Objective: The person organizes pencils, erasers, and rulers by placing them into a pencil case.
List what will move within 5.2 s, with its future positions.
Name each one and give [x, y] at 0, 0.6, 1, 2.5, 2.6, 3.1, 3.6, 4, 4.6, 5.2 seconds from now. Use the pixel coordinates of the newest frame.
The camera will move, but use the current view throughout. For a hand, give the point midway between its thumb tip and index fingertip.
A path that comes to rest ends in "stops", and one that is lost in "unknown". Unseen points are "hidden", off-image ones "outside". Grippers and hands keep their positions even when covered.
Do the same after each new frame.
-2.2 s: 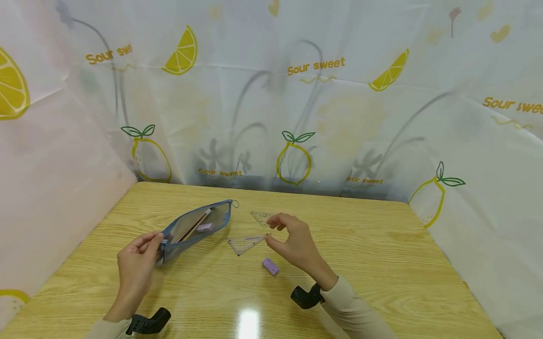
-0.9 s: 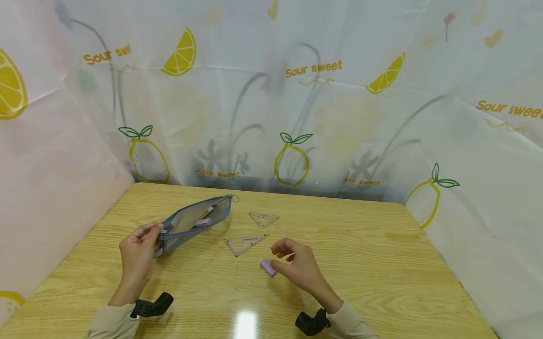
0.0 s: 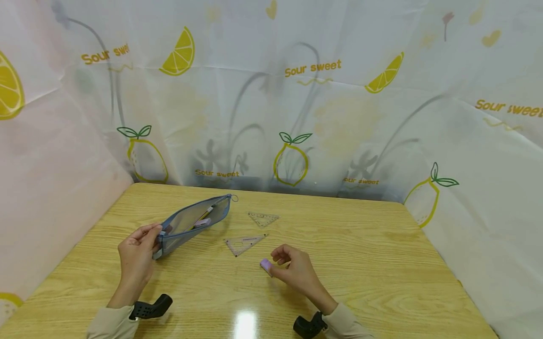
purple eraser: [267, 266] [269, 267] [268, 266] [268, 262] [267, 260] [266, 256] [265, 251] [264, 246] [259, 242] [248, 237]
right hand: [264, 263] [265, 272] [266, 273] [265, 268] [265, 266] [265, 262] [263, 255] [263, 250] [258, 245] [248, 240]

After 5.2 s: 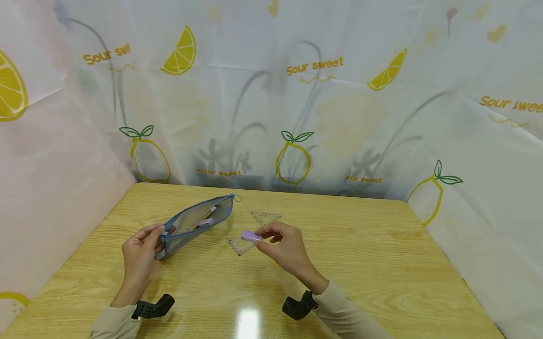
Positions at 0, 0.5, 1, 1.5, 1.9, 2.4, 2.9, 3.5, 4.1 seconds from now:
purple eraser: [251, 236] [251, 233] [247, 228] [241, 226] [238, 222] [233, 218] [230, 216] [228, 213] [222, 217]
right hand: [251, 239] [251, 237] [248, 232] [241, 228] [237, 224] [233, 221] [230, 218] [227, 216] [220, 219]

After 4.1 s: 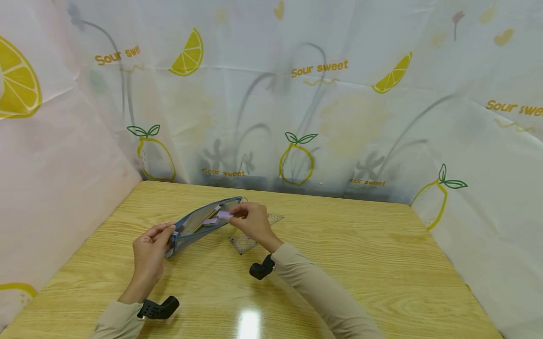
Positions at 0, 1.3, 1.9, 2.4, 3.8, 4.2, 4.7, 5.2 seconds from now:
purple eraser: [225, 216] [217, 221] stops
right hand: [223, 217] [215, 221] [216, 224] [217, 221] [229, 216] [233, 217] [238, 222] [241, 228]

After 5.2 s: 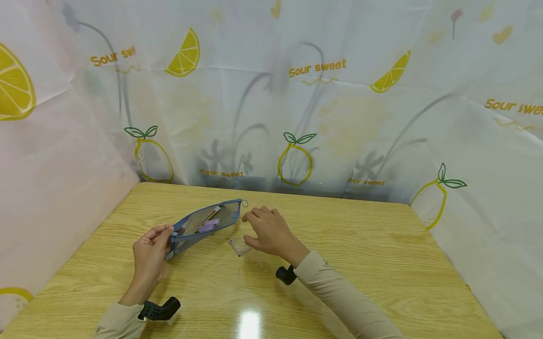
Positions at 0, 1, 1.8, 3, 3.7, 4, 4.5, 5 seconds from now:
clear triangle ruler with purple markings: [242, 247] [242, 247] [237, 247] [236, 246] [237, 245] [236, 243] [232, 242] [227, 241]
right hand: [239, 229] [238, 242] [236, 247] [235, 249] [232, 247] [232, 246] [228, 244] [225, 245]

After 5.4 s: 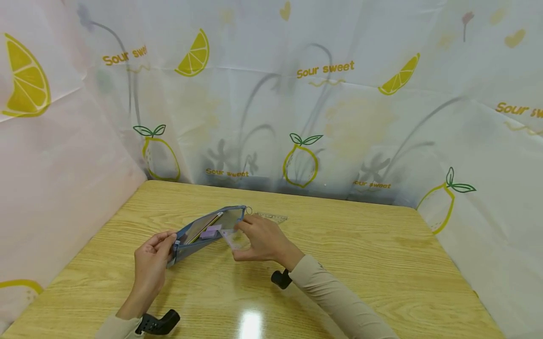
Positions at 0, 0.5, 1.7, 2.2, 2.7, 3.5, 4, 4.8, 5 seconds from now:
clear triangle ruler with purple markings: [232, 238] [228, 239] [221, 240] [219, 239] [216, 237] [213, 237] [210, 240] stops
right hand: [228, 242] [224, 242] [215, 241] [212, 241] [210, 237] [208, 236] [204, 244] stops

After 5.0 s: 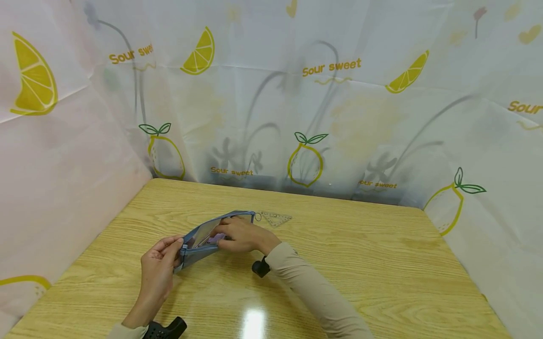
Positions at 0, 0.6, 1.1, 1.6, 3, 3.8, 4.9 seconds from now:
right hand: [209, 240] [209, 236] [214, 234] [220, 236] [243, 227] [255, 218] [273, 210]

